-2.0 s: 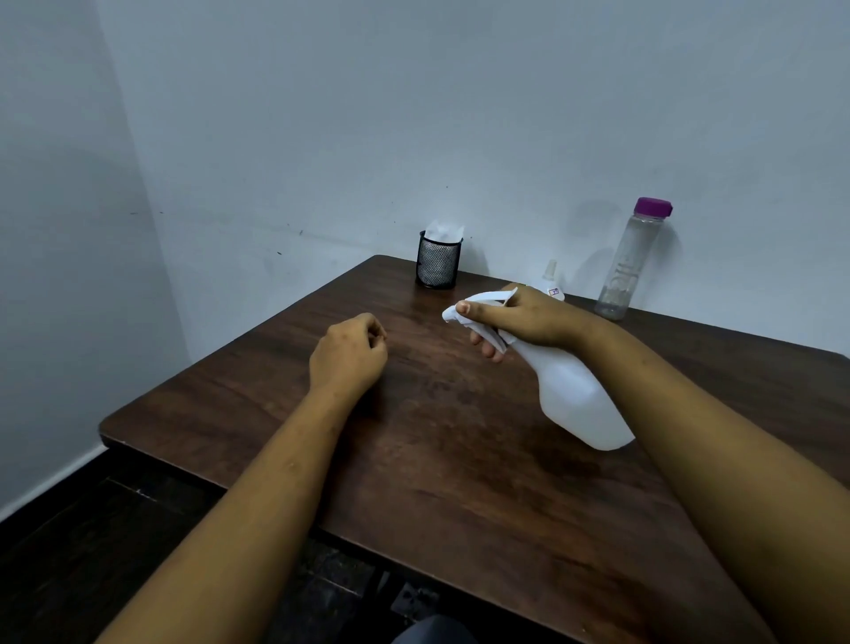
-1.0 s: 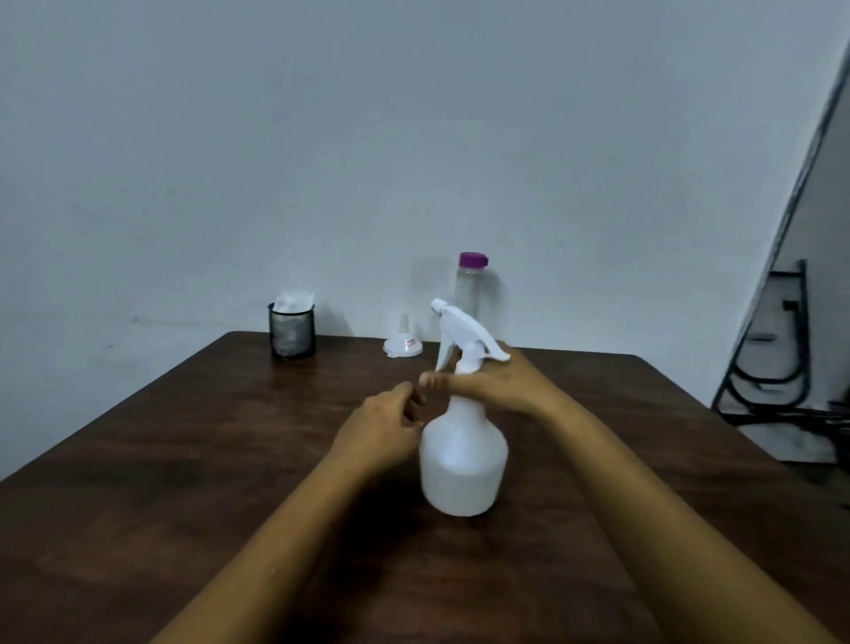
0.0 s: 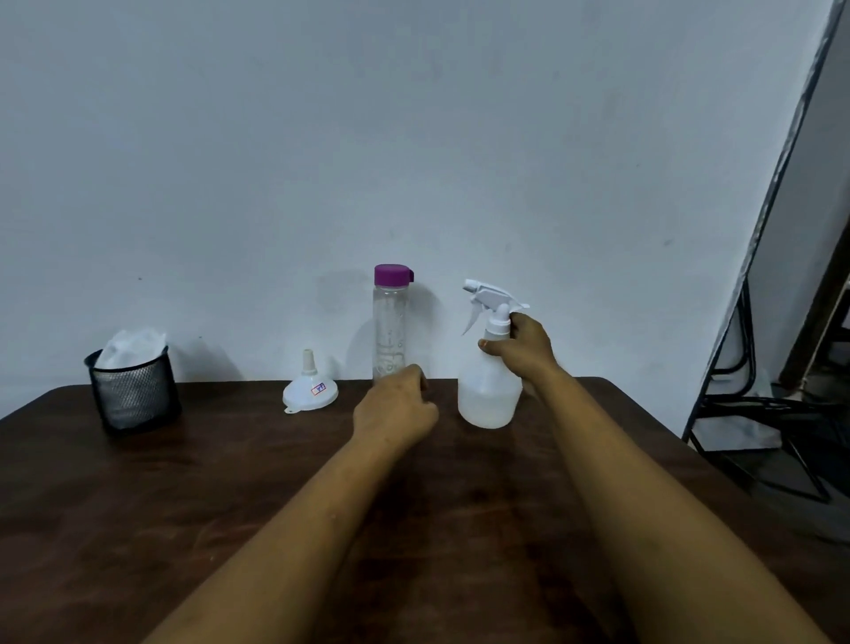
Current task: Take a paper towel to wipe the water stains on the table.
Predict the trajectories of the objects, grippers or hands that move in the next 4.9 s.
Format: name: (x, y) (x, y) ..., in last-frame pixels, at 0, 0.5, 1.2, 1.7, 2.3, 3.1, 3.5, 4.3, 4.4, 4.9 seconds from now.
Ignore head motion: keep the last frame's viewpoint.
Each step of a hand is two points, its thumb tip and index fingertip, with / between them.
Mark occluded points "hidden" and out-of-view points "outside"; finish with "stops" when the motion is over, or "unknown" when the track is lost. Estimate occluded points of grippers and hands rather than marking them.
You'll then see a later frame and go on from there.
white plastic spray bottle: (491, 368) (471, 380) stops
white paper towel: (131, 349) (131, 349) (131, 349) (123, 338) outside outside outside outside outside outside
left hand: (424, 399)/(424, 387) (349, 385)/(353, 375) outside (5, 409)/(4, 398) outside outside outside outside outside outside
right hand: (482, 344)/(490, 324) (488, 345)/(510, 323) (146, 342)/(131, 338) (145, 310)/(128, 312) outside outside outside outside outside outside

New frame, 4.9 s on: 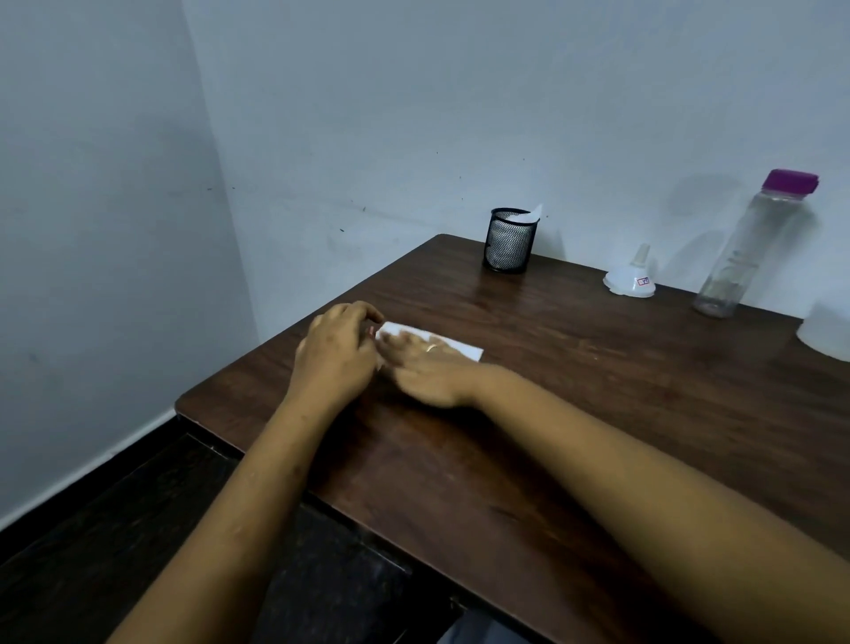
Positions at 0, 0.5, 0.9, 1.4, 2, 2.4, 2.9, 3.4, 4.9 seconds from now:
white paper towel: (426, 344) (487, 333) (407, 372) (475, 330) (433, 386) (453, 368) (487, 363) (503, 364) (529, 390)
left hand: (366, 329)/(380, 318) (373, 330)/(387, 324) (356, 330)/(375, 322) (332, 345)/(344, 333) (334, 353)/(345, 336) (362, 367)/(371, 349) (394, 379)/(400, 352) (391, 381)/(393, 350) (405, 368)/(401, 348)
right hand: (373, 363)/(371, 334) (448, 341)/(446, 332) (347, 409)/(335, 376) (440, 341)/(442, 326) (399, 421)/(380, 382) (406, 401)/(398, 361) (444, 386)/(437, 353) (477, 381)/(462, 352) (495, 406)/(484, 368)

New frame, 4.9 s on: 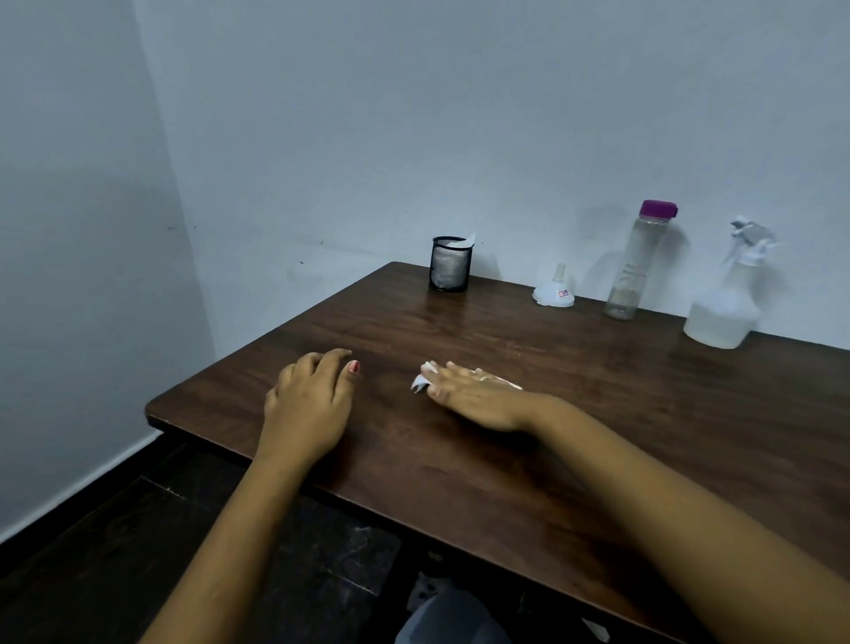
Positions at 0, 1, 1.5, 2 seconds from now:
white paper towel: (458, 378) outside outside outside
left hand: (351, 363)/(350, 350) outside outside outside
right hand: (429, 392)/(423, 365) outside outside outside

